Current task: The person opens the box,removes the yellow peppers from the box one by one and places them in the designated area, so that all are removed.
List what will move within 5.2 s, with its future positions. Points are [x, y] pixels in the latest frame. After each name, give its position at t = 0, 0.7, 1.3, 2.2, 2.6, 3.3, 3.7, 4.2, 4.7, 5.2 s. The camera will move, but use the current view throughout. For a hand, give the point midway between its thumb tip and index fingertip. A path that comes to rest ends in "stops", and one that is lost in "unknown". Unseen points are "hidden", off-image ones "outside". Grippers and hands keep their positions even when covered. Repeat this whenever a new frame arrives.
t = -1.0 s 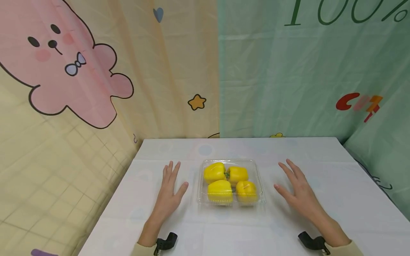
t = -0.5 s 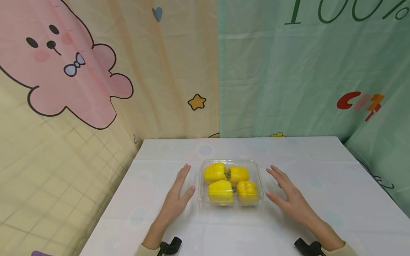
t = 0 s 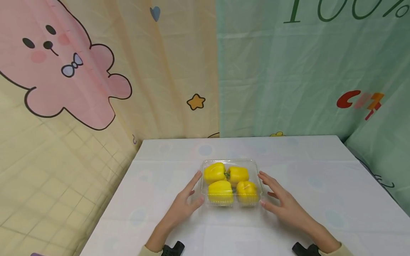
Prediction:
clear plastic clamshell box: [231, 183] [231, 183] [230, 182] [231, 182] [231, 182] [231, 180] [231, 177] [230, 174] stops
left hand: [201, 186] [205, 192] [203, 192] [202, 189] [201, 187] [198, 175] [197, 166] [197, 158] stops
right hand: [258, 187] [257, 189] [256, 189] [256, 186] [258, 185] [260, 174] [260, 166] [258, 157] [256, 149] [252, 152]

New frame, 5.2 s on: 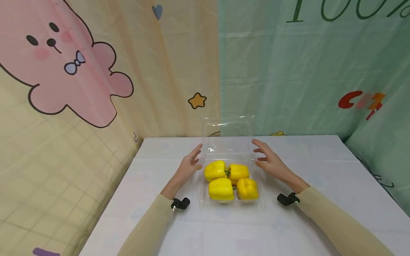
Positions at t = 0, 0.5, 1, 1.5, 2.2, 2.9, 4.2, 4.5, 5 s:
left hand: [200, 155] [202, 155] [202, 156] [203, 157] [198, 166] [202, 182] stops
right hand: [252, 151] [251, 152] [251, 154] [251, 154] [250, 160] [244, 186] [245, 188] [246, 187] [248, 184]

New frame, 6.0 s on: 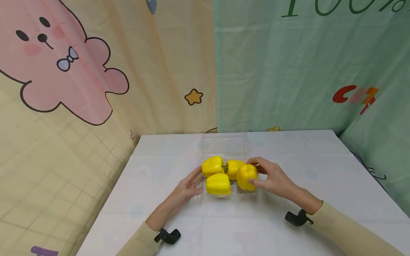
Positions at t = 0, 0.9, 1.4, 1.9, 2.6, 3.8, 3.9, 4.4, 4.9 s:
yellow bell pepper: [247, 177] [244, 185] [244, 185] [246, 183] [252, 175] [261, 176] [261, 175] [263, 173] [264, 167]
right hand: [247, 173] [242, 185] [240, 188] [242, 187] [252, 178] [257, 176] [257, 176] [260, 174] [263, 169]

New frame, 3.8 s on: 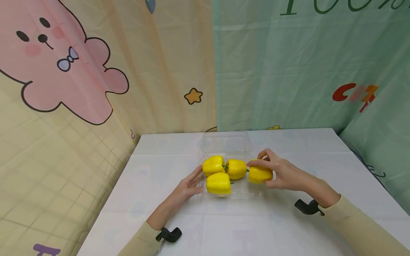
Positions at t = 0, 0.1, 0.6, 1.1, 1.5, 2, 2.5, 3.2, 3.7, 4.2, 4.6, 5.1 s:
yellow bell pepper: [260, 174] [261, 173] [263, 171] [263, 165] [265, 162] [268, 161] [271, 162] stops
right hand: [257, 174] [257, 174] [260, 172] [262, 168] [267, 166] [269, 167] [271, 164] [270, 162] [271, 160] [274, 157] [269, 153] [260, 152]

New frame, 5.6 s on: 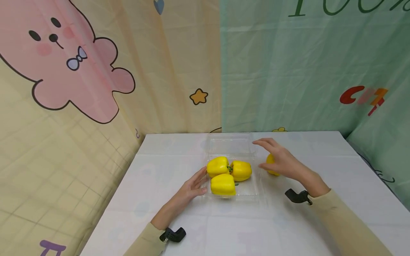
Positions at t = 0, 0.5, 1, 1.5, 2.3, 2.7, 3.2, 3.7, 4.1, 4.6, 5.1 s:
yellow bell pepper: [242, 171] [242, 171] [242, 171] [241, 171] [242, 171] [241, 171] [242, 170] [241, 169] [242, 168] [244, 165] [251, 165]
right hand: [255, 155] [242, 165] [237, 172] [235, 174] [236, 174] [236, 174] [236, 173] [236, 172] [237, 171] [242, 170] [249, 169]

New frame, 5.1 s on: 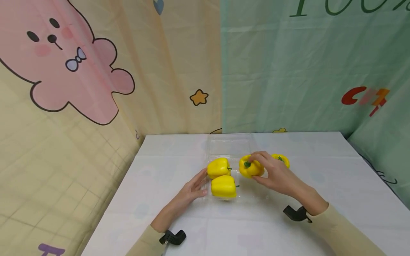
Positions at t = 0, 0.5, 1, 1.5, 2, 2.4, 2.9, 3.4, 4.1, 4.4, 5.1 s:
yellow bell pepper: [252, 166] [261, 168] [272, 171] [280, 177] [282, 182] stops
right hand: [250, 171] [263, 173] [276, 177] [283, 183] [286, 189] [284, 190] [283, 186] [281, 185] [283, 185] [284, 185] [282, 182]

